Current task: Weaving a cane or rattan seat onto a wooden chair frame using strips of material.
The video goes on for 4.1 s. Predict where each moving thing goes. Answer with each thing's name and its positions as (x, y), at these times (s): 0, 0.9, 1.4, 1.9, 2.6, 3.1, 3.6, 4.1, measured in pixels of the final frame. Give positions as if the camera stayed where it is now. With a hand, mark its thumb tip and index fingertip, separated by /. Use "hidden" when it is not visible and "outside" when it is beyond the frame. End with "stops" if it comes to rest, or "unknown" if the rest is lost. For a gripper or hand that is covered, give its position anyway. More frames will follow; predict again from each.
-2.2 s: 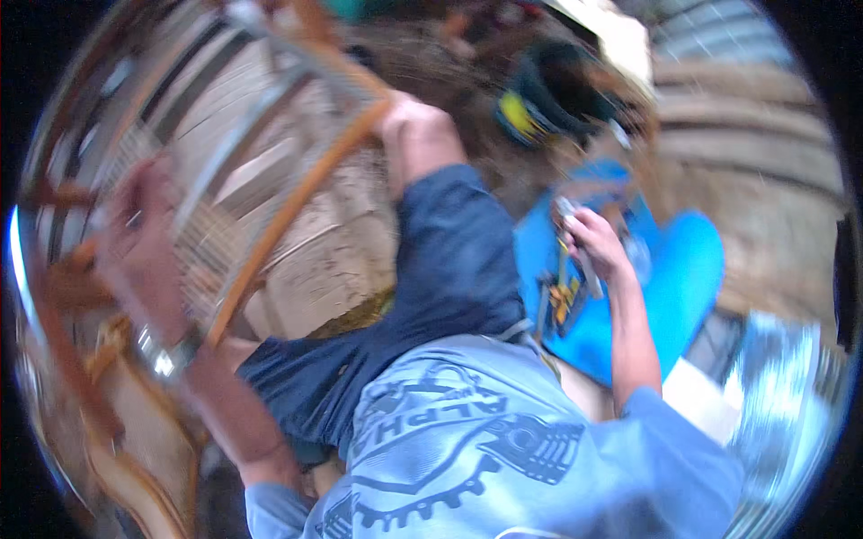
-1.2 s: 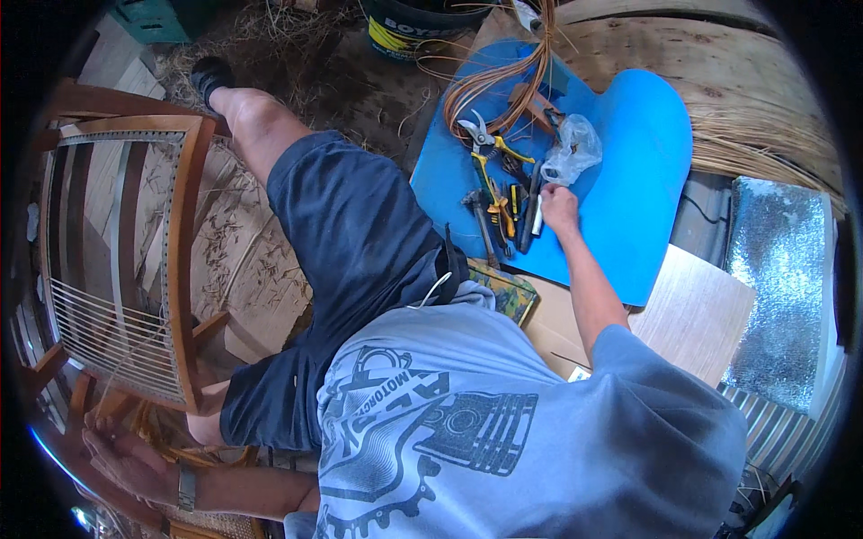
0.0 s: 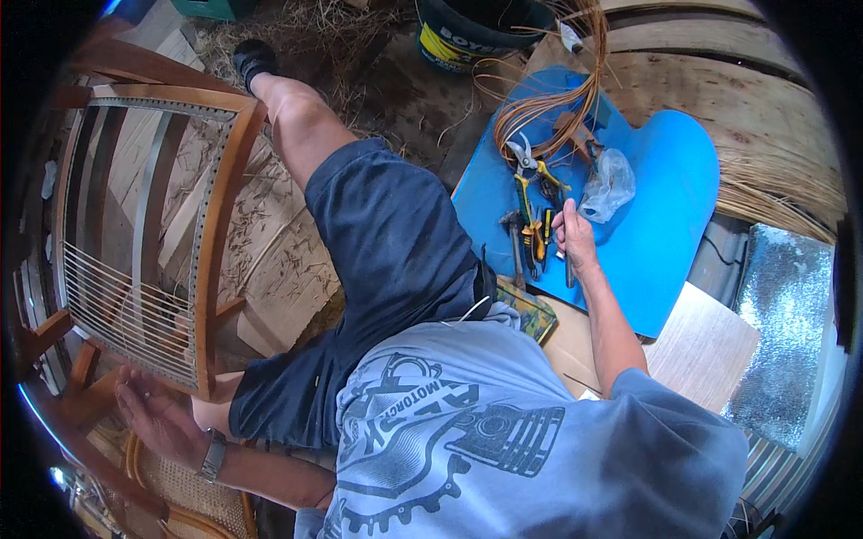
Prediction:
dark-handled awl: (568, 253) hidden hidden hidden (431, 142) (439, 140) (446, 139) hidden
dark blue cloth bag: hidden hidden hidden (401, 142) (378, 117) stops
left hand: (124, 393)/(123, 376) (139, 407)/(137, 389) (147, 393)/(148, 380) (145, 380)/(146, 369) (153, 387)/(153, 375) (158, 399)/(158, 387) stops
right hand: (570, 201)/(555, 224) (359, 163)/(369, 160) (284, 130)/(291, 130) (410, 133)/(414, 126) (399, 118)/(394, 120) (415, 158)/(424, 161) (418, 138)/(424, 144) (385, 137)/(386, 144)

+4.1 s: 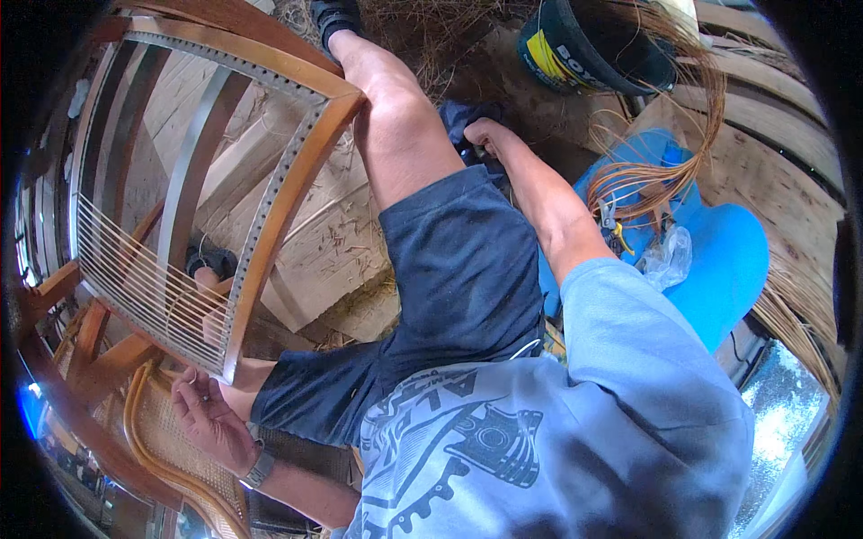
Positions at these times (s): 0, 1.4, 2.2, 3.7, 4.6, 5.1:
dark blue cloth bag: (468, 129) (468, 129) (468, 129) (490, 144) hidden hidden
short pale rattan strand: hidden (170, 334) (171, 333) (176, 344) (177, 353) (200, 356)
left hand: (182, 391)/(183, 378) (183, 401)/(183, 386) (188, 394)/(189, 380) (190, 407)/(190, 393) (196, 418)/(195, 404) (204, 415)/(200, 403)
right hand: (465, 135)/(463, 143) (540, 120)/(544, 103) (486, 168)/(481, 153) (486, 137)/(512, 107) (439, 186)/(443, 172) (467, 203)/(463, 187)

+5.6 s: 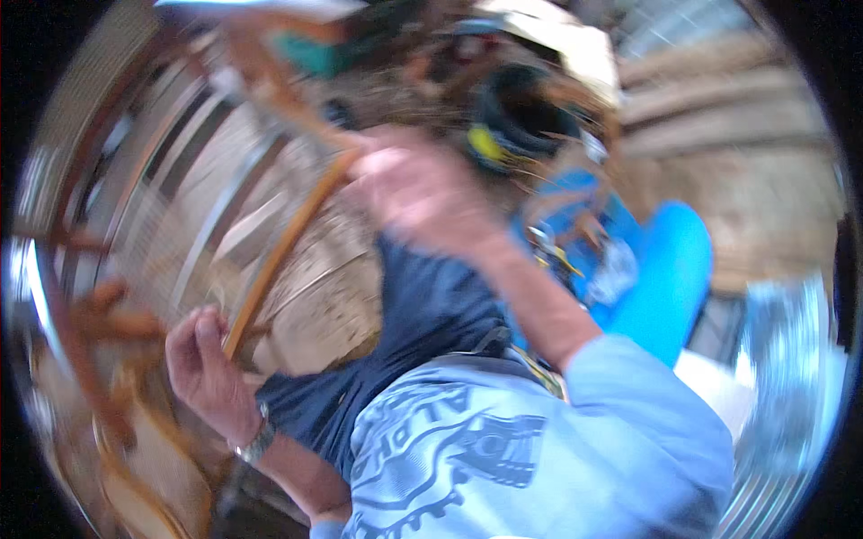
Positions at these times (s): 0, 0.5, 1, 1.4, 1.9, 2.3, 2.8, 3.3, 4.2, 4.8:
blue sponge: (612, 190) (612, 190) (609, 180) (658, 168) (193, 207) (196, 135) (588, 113) hidden hidden hidden
short pale rattan strand: (170, 295) (153, 278) (161, 269) (172, 251) (187, 227) (201, 208) hidden hidden (183, 265) (180, 210)
left hand: (199, 319)/(198, 308) (120, 328)/(119, 319) (125, 338)/(124, 327) (110, 283)/(117, 268) (136, 186)/(156, 181) (147, 160)/(163, 155) (78, 249)/(83, 221) (72, 228)/(88, 214) (47, 292)/(52, 260) (220, 241)/(221, 235)
right hand: (397, 174)/(389, 161) (627, 180)/(645, 175) (609, 182)/(613, 178) (667, 160)/(652, 159) (166, 194)/(182, 196) (187, 111)/(206, 116) (596, 104)/(597, 103) (617, 157)/(630, 155) (203, 243)/(211, 237) (116, 149)/(128, 153)

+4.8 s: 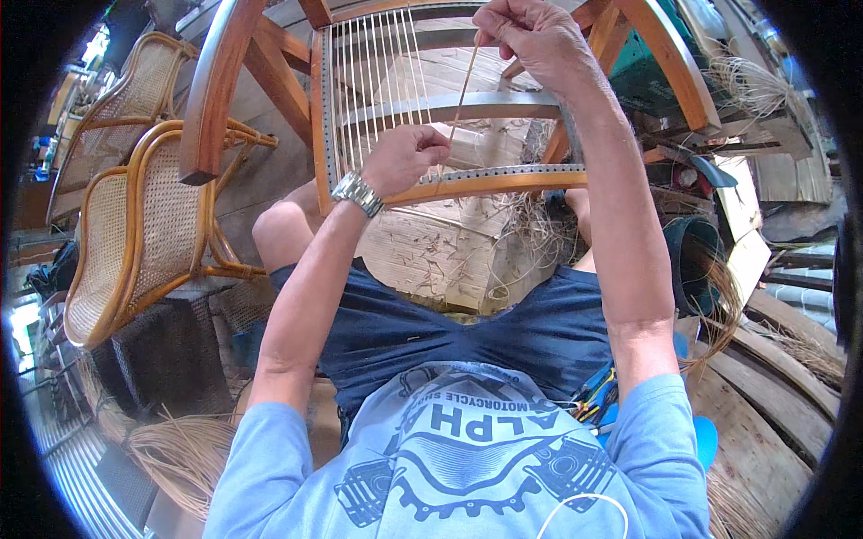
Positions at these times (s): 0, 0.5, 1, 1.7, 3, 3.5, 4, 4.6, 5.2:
bundle of orange rattan strips: (728, 313) (728, 313) (728, 313) (728, 313) (710, 358) (720, 362) (723, 377) (667, 179) (663, 212)
short pale rattan strand: (460, 105) hidden hidden hidden hidden hidden hidden (480, 115) (480, 115)
yellow-handled pruning shears: (623, 367) (623, 367) (623, 367) (624, 373) (606, 422) stops
left hand: (448, 153)/(446, 148) (405, 89)/(412, 82) (348, 12)/(339, 3) (407, 76)/(407, 69) (701, 501)/(695, 411) outside/(710, 499) (704, 524)/(747, 457) (583, 208)/(574, 190) (611, 223)/(612, 210)
right hand: (484, 16)/(485, 28) (662, 148)/(656, 138) (694, 395)/(690, 402) (617, 392)/(627, 384) (683, 350)/(680, 359) (691, 353)/(686, 357) (704, 360)/(696, 360) (693, 170)/(679, 162) (680, 194)/(666, 187)

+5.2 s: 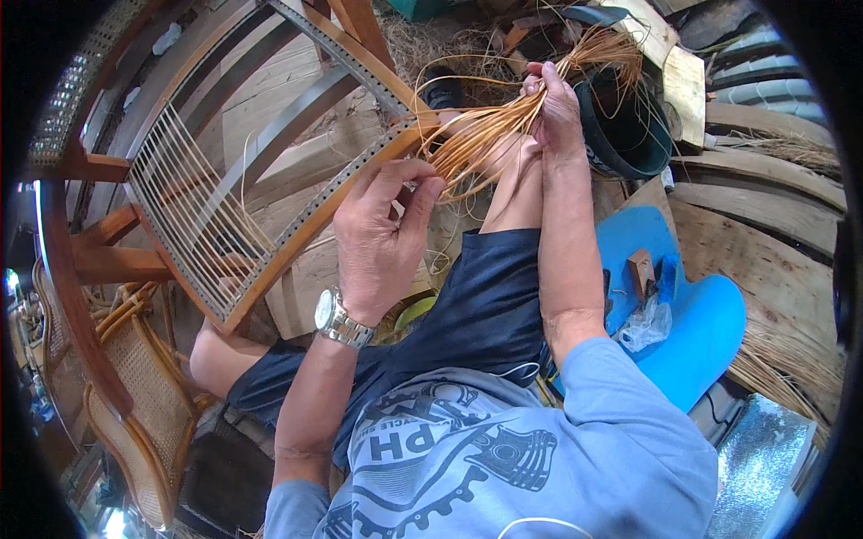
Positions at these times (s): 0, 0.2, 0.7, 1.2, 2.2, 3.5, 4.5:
bundle of orange rattan strips: (533, 102) (536, 99) (552, 97) (547, 95) (549, 90) (681, 74) (681, 84)
long rattan strand: hidden hidden hidden hidden (483, 189) (366, 190) (532, 192)
left hand: (439, 188)/(431, 171) (455, 171)/(447, 156) (474, 174)/(465, 165) (466, 153)/(455, 147) (475, 217)/(465, 213) (159, 472)/(156, 466) (453, 238)/(430, 208)
right hand: (548, 64)/(527, 67) (555, 63)/(535, 65) (559, 66)/(541, 68) (551, 64)/(535, 69) (573, 65)/(549, 62) (728, 61)/(720, 55) (725, 59)/(716, 59)

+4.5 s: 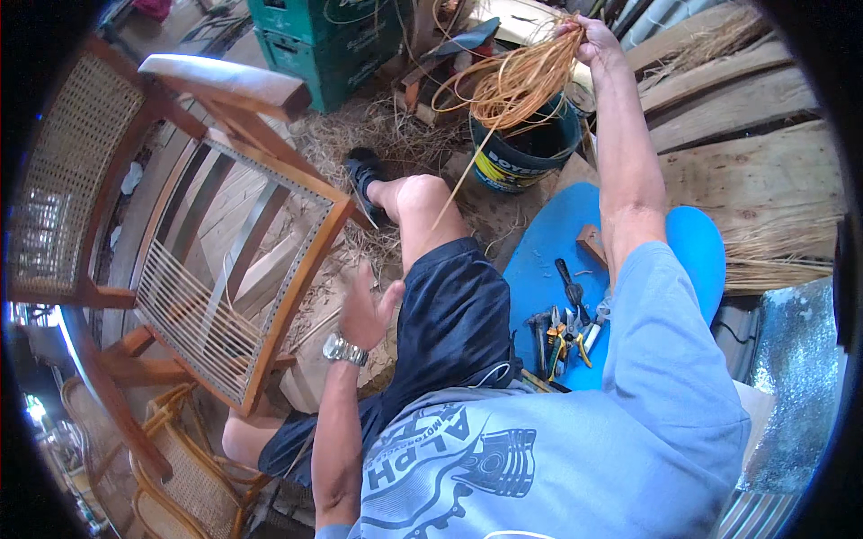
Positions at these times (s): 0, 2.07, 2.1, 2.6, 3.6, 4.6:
bundle of orange rattan strips: (546, 61) (534, 124) (533, 120) (366, 240) hidden hidden
long rattan strand: (438, 222) (319, 470) (324, 472) (305, 465) (265, 387) (288, 483)
left hand: (388, 284)/(365, 267) (231, 526)/(240, 523) (233, 528)/(239, 523) (282, 452)/(289, 447) (248, 503)/(255, 505) outside
right hand: (573, 11)/(565, 16) (546, 155)/(548, 153) (548, 150)/(550, 148) (333, 315)/(297, 275) (352, 179)/(358, 176) (339, 339)/(343, 335)

